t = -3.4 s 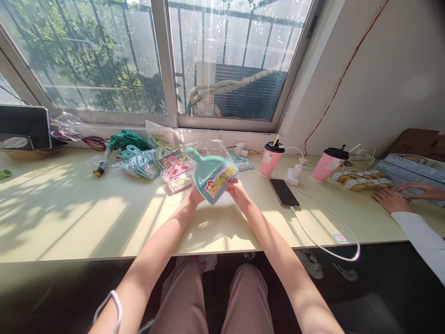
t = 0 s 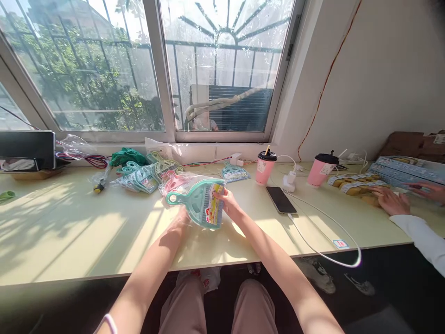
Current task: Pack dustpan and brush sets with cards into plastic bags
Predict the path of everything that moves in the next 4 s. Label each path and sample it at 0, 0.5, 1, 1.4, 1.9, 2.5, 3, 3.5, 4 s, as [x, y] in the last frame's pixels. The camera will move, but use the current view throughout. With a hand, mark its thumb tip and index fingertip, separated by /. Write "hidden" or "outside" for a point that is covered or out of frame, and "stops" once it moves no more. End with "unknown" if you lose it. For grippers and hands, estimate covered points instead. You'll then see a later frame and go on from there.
teal dustpan and brush set: [203, 201] [231, 179] [228, 180] [227, 181] [233, 182] [221, 184] [220, 186] [232, 181] [244, 177]
colorful printed card: [214, 204] [238, 186] [233, 190] [232, 188] [241, 187] [232, 184] [232, 184] [236, 188] [247, 183]
clear plastic bag: [192, 193] [231, 170] [226, 171] [224, 175] [227, 174] [216, 181] [218, 181] [228, 169] [238, 168]
right hand: [213, 194]/[214, 191] [240, 180]/[243, 179] [238, 182]/[241, 179] [235, 182]/[237, 183] [241, 180]/[242, 184] [229, 185]/[231, 186] [229, 183]/[230, 186] [243, 178]/[241, 180] [255, 178]/[252, 179]

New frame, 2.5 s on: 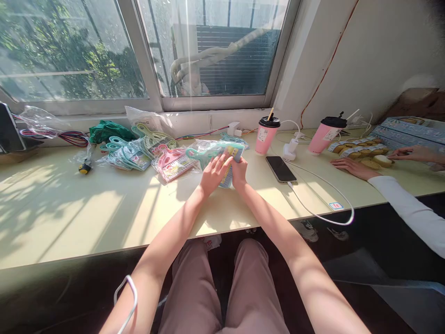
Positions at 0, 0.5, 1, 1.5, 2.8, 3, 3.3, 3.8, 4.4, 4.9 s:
teal dustpan and brush set: [218, 156] [217, 158] [230, 152] [242, 147] [229, 155] [224, 154] [219, 153] [221, 150] [226, 150] [219, 154]
colorful printed card: [230, 155] [230, 155] [234, 159] [246, 153] [233, 160] [228, 159] [225, 159] [227, 156] [230, 155] [225, 160]
clear plastic bag: [212, 153] [214, 152] [226, 139] [236, 137] [228, 148] [223, 148] [219, 150] [222, 144] [226, 145] [221, 152]
left hand: [223, 166]/[232, 159] [224, 164]/[233, 154] [217, 155]/[205, 145] [230, 163]/[217, 151] [230, 168]/[226, 161] [226, 165]/[223, 159] [223, 165]/[221, 161] unknown
right hand: [227, 156]/[229, 157] [227, 154]/[229, 158] [243, 148]/[239, 151] [255, 147]/[252, 148] [239, 150]/[238, 153] [234, 150]/[233, 150] [224, 156]/[229, 152] [227, 153]/[231, 150] [229, 154]/[235, 151] [223, 157]/[227, 154]

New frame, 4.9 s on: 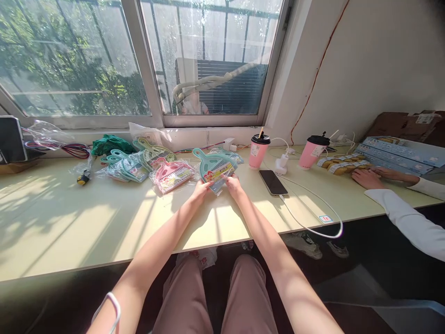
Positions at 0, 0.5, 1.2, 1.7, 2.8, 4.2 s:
teal dustpan and brush set: [215, 168] [210, 169] [214, 167] [199, 165] [205, 169] [215, 163]
colorful printed card: [220, 173] [214, 174] [218, 172] [202, 167] [206, 176] [215, 172]
clear plastic bag: [216, 166] [212, 170] [216, 169] [205, 168] [209, 173] [215, 167]
left hand: [216, 182]/[213, 176] [207, 179]/[206, 173] [215, 183]/[214, 175] [195, 176]/[194, 170] [201, 186]/[202, 180] [206, 180]/[202, 170]
right hand: [219, 171]/[223, 168] [219, 173]/[221, 175] [222, 173]/[224, 173] [225, 173]/[222, 164] [223, 173]/[226, 164] [229, 171]/[227, 170]

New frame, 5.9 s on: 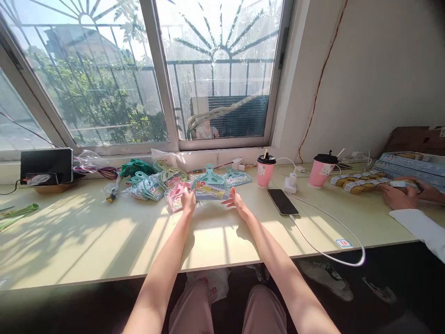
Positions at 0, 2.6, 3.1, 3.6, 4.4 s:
teal dustpan and brush set: [209, 186] [180, 187] [179, 189] [181, 190] [221, 177]
colorful printed card: [209, 193] [181, 191] [180, 192] [182, 193] [222, 183]
clear plastic bag: [210, 188] [181, 189] [180, 191] [182, 191] [222, 181]
right hand: [228, 184]/[223, 190] [224, 196]/[222, 199] [192, 181]/[197, 185] [196, 190]/[199, 187] [235, 186]/[238, 182]

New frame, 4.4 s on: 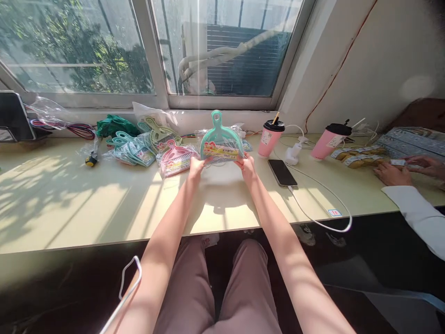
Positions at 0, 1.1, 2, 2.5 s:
teal dustpan and brush set: [221, 144] [219, 152] [223, 158] [224, 158]
colorful printed card: [222, 151] [218, 160] [222, 166] [223, 167]
clear plastic bag: [222, 148] [219, 157] [223, 161] [223, 162]
left hand: [216, 156]/[206, 152] [215, 165]/[211, 159] [215, 167]/[212, 167] [217, 168]/[214, 167]
right hand: [235, 155]/[238, 151] [223, 164]/[228, 159] [230, 156]/[229, 152] [234, 152]/[229, 154]

